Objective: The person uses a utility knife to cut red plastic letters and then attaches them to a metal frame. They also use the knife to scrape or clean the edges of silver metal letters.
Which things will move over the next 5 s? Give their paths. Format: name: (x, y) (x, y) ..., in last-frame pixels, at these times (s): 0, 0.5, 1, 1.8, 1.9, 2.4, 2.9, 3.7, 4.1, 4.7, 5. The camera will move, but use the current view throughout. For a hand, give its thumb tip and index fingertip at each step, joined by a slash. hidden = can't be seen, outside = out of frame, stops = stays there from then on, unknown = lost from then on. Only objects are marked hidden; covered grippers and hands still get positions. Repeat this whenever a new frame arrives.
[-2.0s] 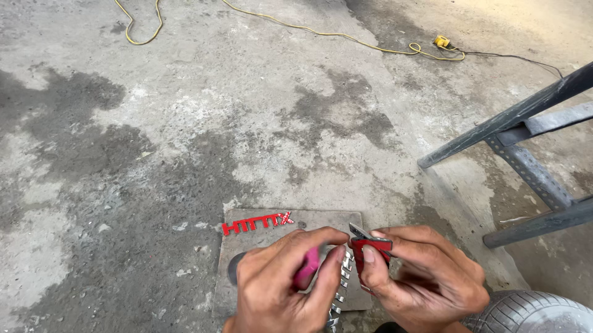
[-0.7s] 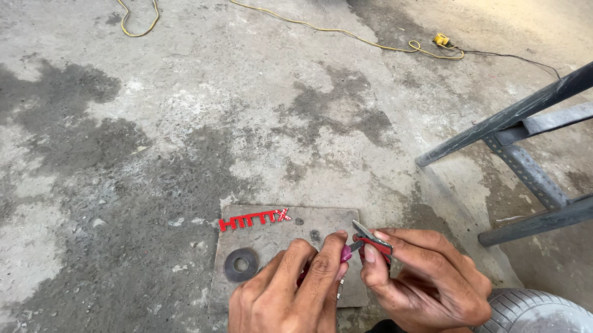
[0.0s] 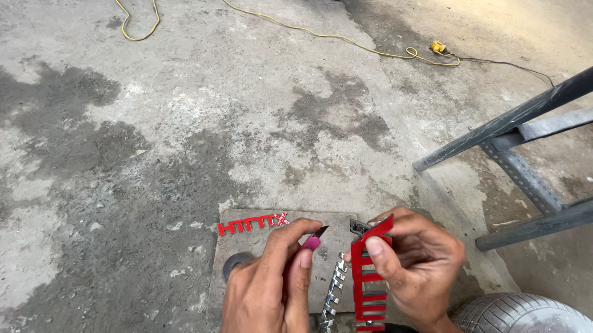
pink utility knife: (309, 245) (293, 248) (283, 241) (306, 260) (305, 264) (305, 265) (311, 267) (301, 256) (268, 263) (292, 246) (299, 254)
letter emblem with red backing: (369, 276) (360, 279) (351, 278) (353, 284) (353, 286) (351, 293) (348, 293) (342, 289) (343, 285) (338, 254) (343, 278)
left hand: (302, 248)/(311, 223) (329, 250)/(328, 244) (320, 250)/(315, 247) (305, 263)/(309, 250) (307, 263)/(306, 254) (311, 268)/(301, 256) (316, 270)/(306, 254) (303, 260)/(295, 254) (302, 264)/(297, 247) (315, 245)/(307, 239) (312, 235)/(312, 231)
right hand: (373, 238)/(374, 238) (354, 245)/(358, 242) (343, 243)/(339, 245) (342, 242)/(342, 240) (342, 244)/(341, 243) (343, 258)/(338, 257) (342, 260)/(336, 262) (329, 255)/(323, 252) (333, 249)/(337, 238) (331, 244)/(340, 235) (331, 240)/(336, 229)

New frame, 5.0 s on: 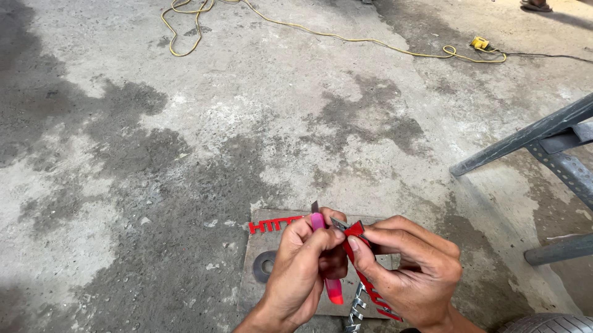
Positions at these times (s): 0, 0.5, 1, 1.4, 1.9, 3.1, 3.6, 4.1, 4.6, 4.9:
pink utility knife: (325, 250) (293, 251) (300, 256) (314, 271) (363, 269) (368, 269) (368, 268) (367, 265) (365, 258) (328, 275)
letter emblem with red backing: (368, 275) (369, 274) (365, 282) (358, 264) (371, 264) (372, 261) (372, 260) (369, 256) (366, 249) (361, 264)
left hand: (338, 232)/(338, 229) (293, 214)/(296, 235) (305, 255)/(305, 249) (324, 275)/(320, 259) (354, 272)/(350, 273) (355, 281)/(353, 271) (355, 276)/(351, 272) (352, 279)/(354, 269) (352, 280)/(352, 263) (342, 257)/(337, 255)
right hand: (356, 238)/(361, 227) (360, 236)/(358, 226) (352, 253)/(345, 255) (362, 244)/(364, 236) (380, 253)/(386, 246) (382, 258)/(385, 251) (381, 258)/(385, 251) (375, 251)/(386, 243) (375, 245)/(386, 242) (378, 246)/(384, 242)

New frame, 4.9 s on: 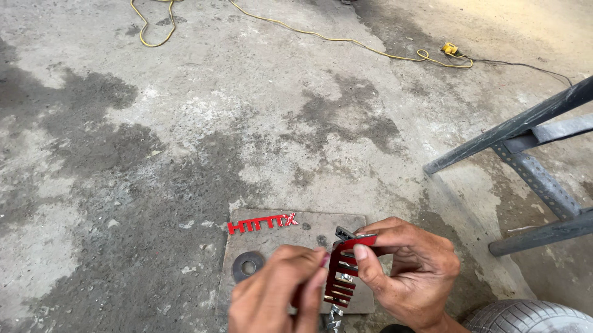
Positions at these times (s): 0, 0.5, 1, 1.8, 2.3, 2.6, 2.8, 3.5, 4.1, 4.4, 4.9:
pink utility knife: (310, 277) (319, 277) (313, 274) (228, 248) (264, 239) (273, 236) (280, 251) (326, 262) stops
letter emblem with red backing: (344, 265) (348, 262) (345, 263) (334, 278) (339, 279) (344, 275) (344, 265) (346, 250) (344, 251) (342, 251) (339, 246)
left hand: (325, 258)/(319, 256) (332, 264)/(336, 234) (337, 262)/(334, 247) (266, 222)/(262, 237) (304, 226)/(300, 241) (283, 233)/(282, 224) (289, 248)/(293, 235) (325, 260)/(317, 242) (327, 267)/(319, 246) stops
right hand: (360, 246)/(366, 242) (348, 250)/(355, 243) (341, 253)/(347, 248) (341, 244)/(343, 241) (328, 253)/(319, 244) (333, 248)/(326, 230) (334, 243)/(332, 220) (344, 255)/(353, 228) (344, 258)/(354, 230) (344, 255)/(350, 231) (344, 246)/(351, 228)

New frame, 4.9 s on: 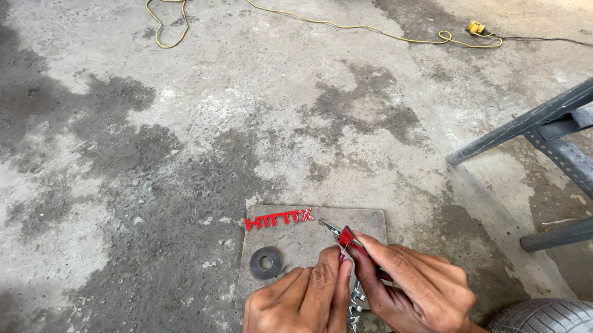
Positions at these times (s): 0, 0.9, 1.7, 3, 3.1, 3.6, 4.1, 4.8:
pink utility knife: (341, 259) (303, 258) (335, 255) (307, 263) (307, 264) (305, 263) (324, 255) (335, 243)
letter emblem with red backing: (353, 244) (355, 260) (374, 252) (374, 248) (374, 249) (380, 253) (384, 261) (370, 244)
left hand: (342, 265)/(332, 245) (338, 251)/(332, 255) (318, 265)/(332, 242) (325, 261)/(340, 238) (324, 261)/(342, 237) (329, 259)/(335, 248) (319, 261)/(330, 242) (326, 255)/(325, 235)
right hand: (359, 244)/(366, 226) (355, 249)/(358, 237) (365, 244)/(380, 228) stops

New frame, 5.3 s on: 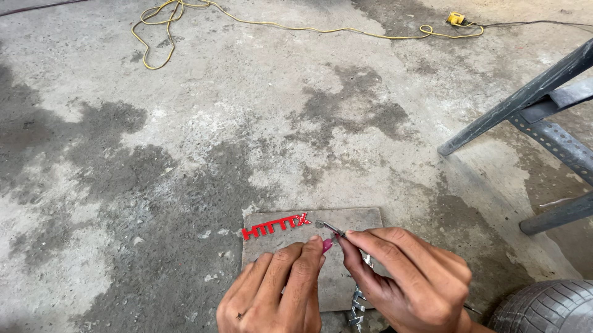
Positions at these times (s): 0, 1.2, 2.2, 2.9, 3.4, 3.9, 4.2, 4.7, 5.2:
pink utility knife: (325, 245) (326, 242) (289, 257) (299, 261) (317, 272) (307, 272) (289, 266) (310, 257) (330, 265)
letter emblem with red backing: (353, 244) (360, 245) (351, 264) (355, 266) (354, 248) (360, 263) (369, 277) (377, 267) (371, 247)
left hand: (314, 259)/(312, 237) (309, 251)/(314, 232) (331, 254)/(328, 250) (341, 257)/(337, 256) (342, 257)/(340, 245) (344, 263)/(339, 256) (330, 257)/(325, 259) (349, 253)/(345, 252) (363, 255)/(359, 246)
right hand: (348, 237)/(357, 227) (350, 233)/(361, 222) (344, 253)/(347, 237) (348, 254)/(359, 244) (354, 249)/(363, 237) (363, 249)/(369, 246) (420, 210)/(414, 230) (378, 236)/(376, 220) (379, 247)/(377, 239)

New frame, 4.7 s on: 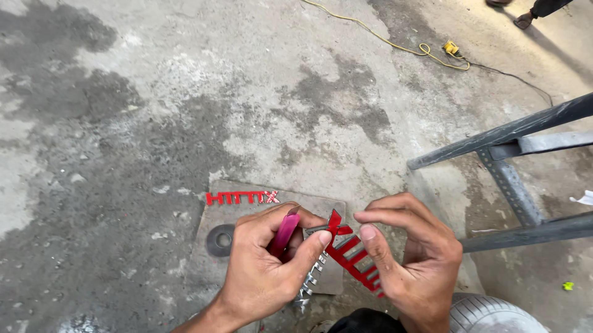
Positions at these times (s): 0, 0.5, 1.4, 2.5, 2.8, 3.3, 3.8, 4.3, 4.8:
pink utility knife: (284, 233) (307, 245) (274, 231) (273, 248) (282, 246) (295, 239) stops
letter emblem with red backing: (351, 255) (351, 235) (344, 233) (350, 236) (349, 238) (341, 234) (338, 236) (335, 237) (332, 232)
left hand: (326, 237)/(321, 235) (343, 241)/(342, 232) (316, 223)/(313, 218) (287, 250)/(284, 231) (286, 247)/(285, 233) (290, 242)/(285, 237) (292, 246)/(289, 236) (292, 247)/(292, 233) (291, 246)/(287, 231)
right hand: (359, 226)/(362, 210) (357, 236)/(356, 229) (352, 230)/(358, 195) (320, 232)/(330, 221) (321, 234)/(331, 223) (323, 231)/(334, 225) stops

